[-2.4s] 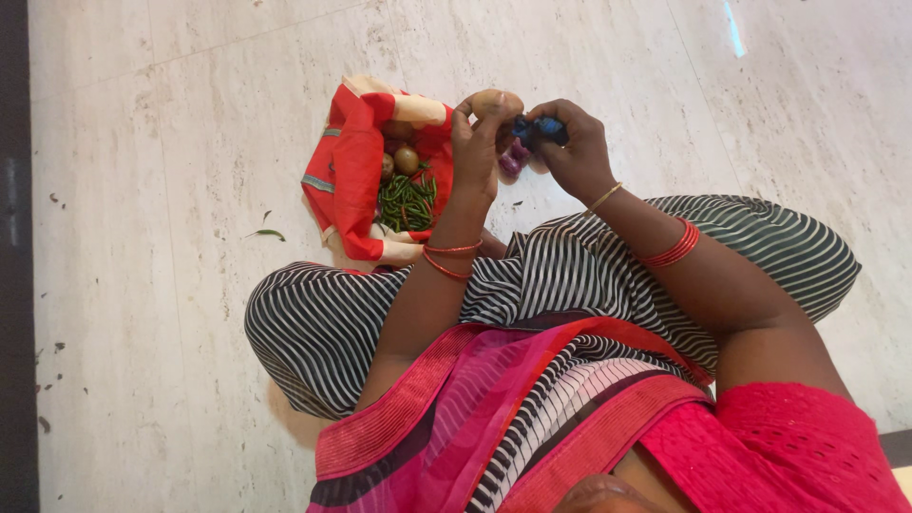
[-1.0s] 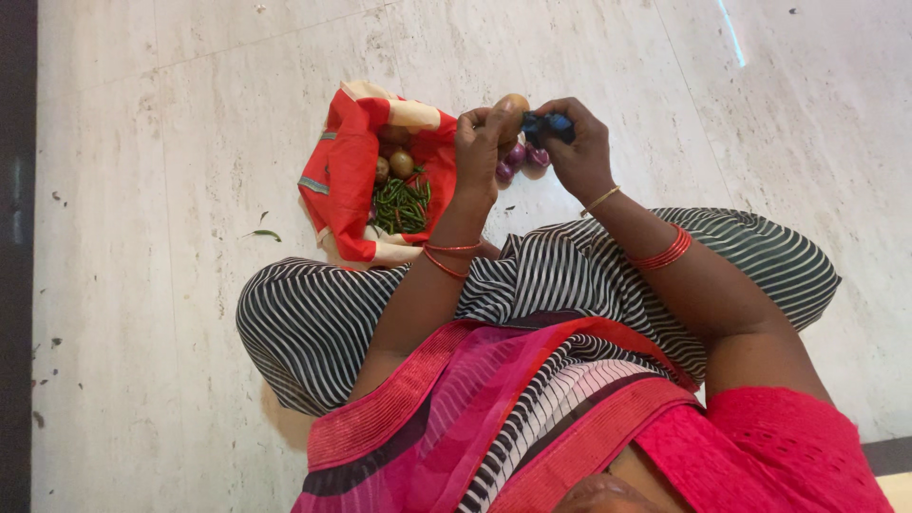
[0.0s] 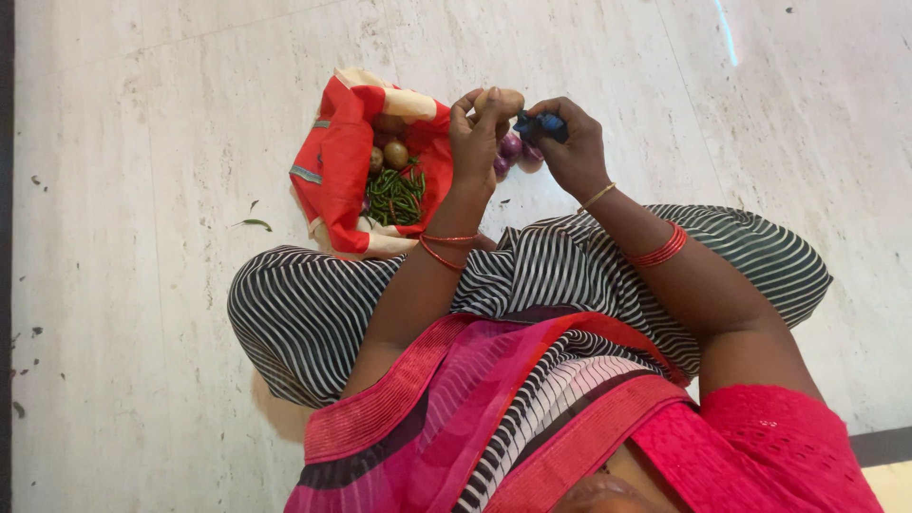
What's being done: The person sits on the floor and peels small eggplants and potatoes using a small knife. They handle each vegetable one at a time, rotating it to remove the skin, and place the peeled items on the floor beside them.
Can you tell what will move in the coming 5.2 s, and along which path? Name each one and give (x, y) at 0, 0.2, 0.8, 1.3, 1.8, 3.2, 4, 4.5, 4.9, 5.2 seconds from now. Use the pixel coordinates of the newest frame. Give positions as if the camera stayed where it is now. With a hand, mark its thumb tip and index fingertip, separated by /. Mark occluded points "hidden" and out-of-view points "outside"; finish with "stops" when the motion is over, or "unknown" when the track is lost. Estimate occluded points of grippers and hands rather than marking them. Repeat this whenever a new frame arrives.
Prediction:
brown potato: (499, 104) (513, 105) (522, 117) (506, 107) (533, 127) (526, 128) (508, 109) (531, 125) (516, 120) (497, 112)
blue-handled peeler: (540, 125) (546, 123) (557, 113) (545, 127) (564, 110) (557, 115) (540, 135) (562, 109) (555, 118) (532, 139)
left hand: (494, 93)/(483, 92) (503, 93)/(495, 101) (532, 113)/(521, 99) (508, 99)/(490, 104) (544, 125)/(517, 105) (539, 118)/(520, 100) (495, 95)/(492, 105) (538, 119)/(523, 105) (526, 113)/(510, 101) (501, 99)/(484, 101)
right hand: (532, 131)/(534, 115) (538, 131)/(539, 110) (552, 120)/(549, 101) (540, 135)/(538, 115) (556, 118)/(556, 99) (548, 123)/(551, 105) (533, 141)/(532, 123) (554, 116)/(556, 101) (542, 119)/(548, 107) (524, 148)/(526, 131)

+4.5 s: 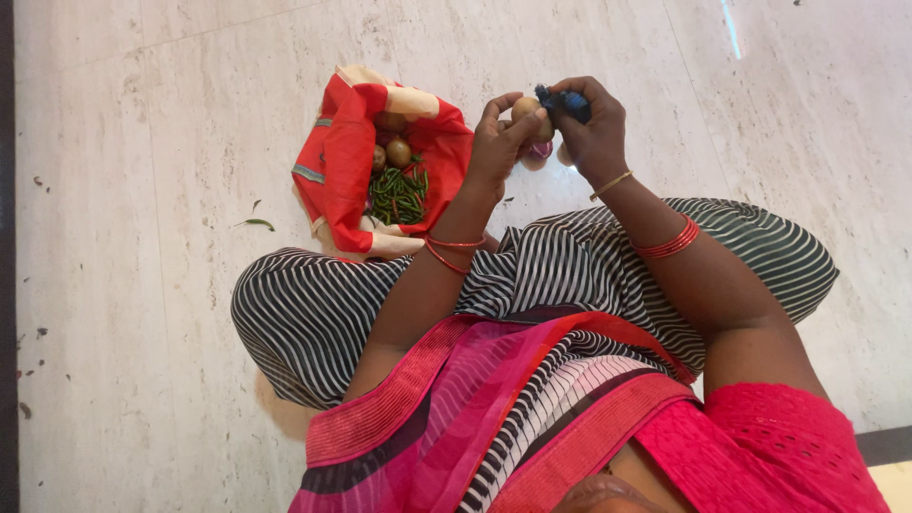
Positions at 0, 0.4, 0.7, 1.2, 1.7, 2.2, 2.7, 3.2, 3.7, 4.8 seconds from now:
brown potato: (530, 118) (515, 114) (495, 106) (516, 108) (523, 116) (496, 103) (520, 114) (536, 131) (507, 115) (521, 106)
blue-handled peeler: (561, 103) (554, 111) (531, 133) (553, 116) (558, 106) (533, 130) (560, 109) (566, 102) (549, 118) (560, 109)
left hand: (537, 112)/(521, 98) (525, 107)/(509, 94) (499, 93)/(482, 95) (516, 98)/(499, 102) (534, 109)/(522, 100) (498, 91)/(485, 91) (516, 101)/(504, 91) (532, 117)/(540, 104) (494, 98)/(494, 94) (515, 103)/(506, 105)
right hand: (553, 110)/(555, 94) (541, 112)/(547, 101) (523, 142)/(524, 125) (543, 121)/(545, 104) (547, 115)/(549, 93) (524, 136)/(524, 120) (556, 116)/(549, 95) (560, 111)/(555, 91) (535, 121)/(539, 109) (555, 118)/(553, 97)

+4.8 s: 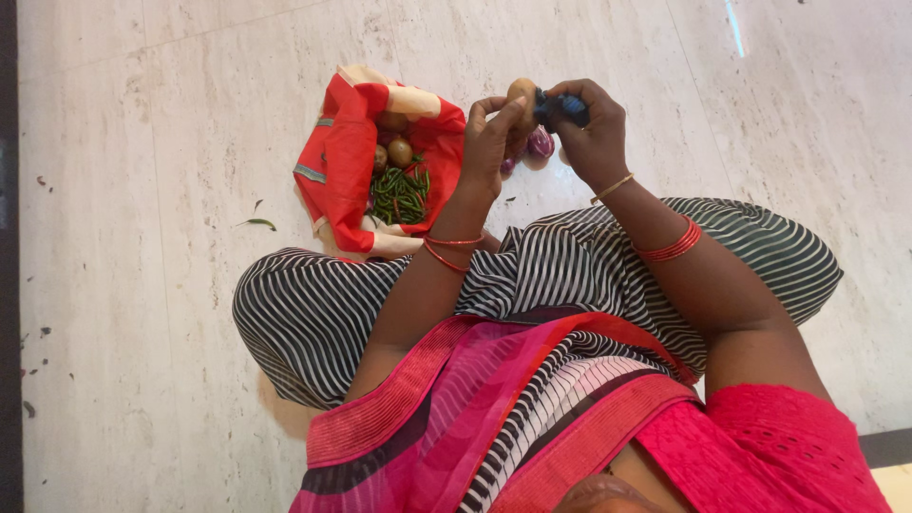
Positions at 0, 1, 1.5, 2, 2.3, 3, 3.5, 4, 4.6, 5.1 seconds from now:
brown potato: (522, 104) (521, 108) (538, 112) (507, 101) (503, 103) (519, 111) (511, 107) (522, 112) (534, 115) (505, 106)
blue-handled peeler: (560, 107) (560, 108) (568, 98) (553, 112) (552, 113) (556, 109) (544, 121) (558, 112) (565, 99) (547, 119)
left hand: (516, 101)/(506, 103) (537, 115)/(520, 87) (542, 122)/(537, 87) (516, 100)/(496, 88) (514, 100)/(491, 95) (523, 98)/(509, 99) (492, 88)/(509, 98) (524, 100)/(521, 97) (530, 108)/(530, 82) (511, 99)/(495, 86)
right hand: (555, 116)/(553, 95) (547, 114)/(551, 97) (563, 107)/(558, 90) (545, 115)/(545, 102) (541, 116)/(541, 102) (547, 111)/(548, 98) (540, 129)/(537, 109) (548, 114)/(551, 97) (565, 111)/(558, 88) (545, 125)/(541, 105)

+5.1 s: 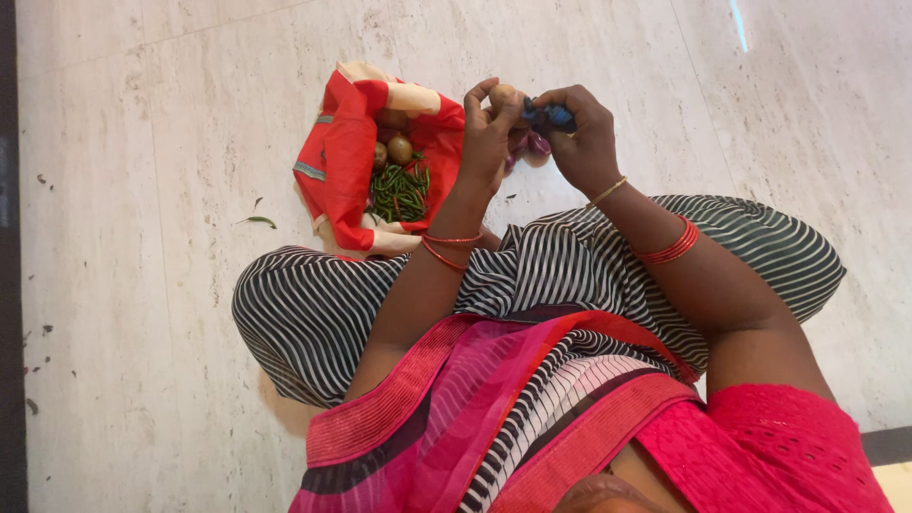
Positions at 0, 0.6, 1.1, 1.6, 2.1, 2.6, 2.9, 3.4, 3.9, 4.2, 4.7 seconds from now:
brown potato: (506, 104) (514, 107) (523, 114) (518, 113) (526, 123) (510, 108) (520, 116) (534, 128) (528, 114) (510, 109) (517, 109)
blue-handled peeler: (547, 117) (554, 112) (561, 107) (563, 104) (563, 102) (554, 112) (555, 114) (561, 104) (559, 104) (550, 113) (549, 113)
left hand: (512, 97)/(495, 84) (498, 94)/(509, 76) (517, 100)/(521, 89) (528, 102)/(524, 97) (538, 116)/(523, 102) (511, 92)/(489, 91) (524, 101)/(514, 94) (535, 111)/(541, 90) (509, 96)/(523, 79) (494, 93)/(501, 78) (506, 94)/(511, 87)
right hand: (546, 123)/(541, 103) (552, 119)/(547, 99) (560, 113)/(554, 94) (555, 112)/(554, 93) (561, 112)/(556, 90) (550, 116)/(547, 99) (544, 116)/(546, 100) (555, 112)/(553, 92) (554, 115)/(551, 93) (540, 117)/(541, 102) (543, 116)/(542, 100)

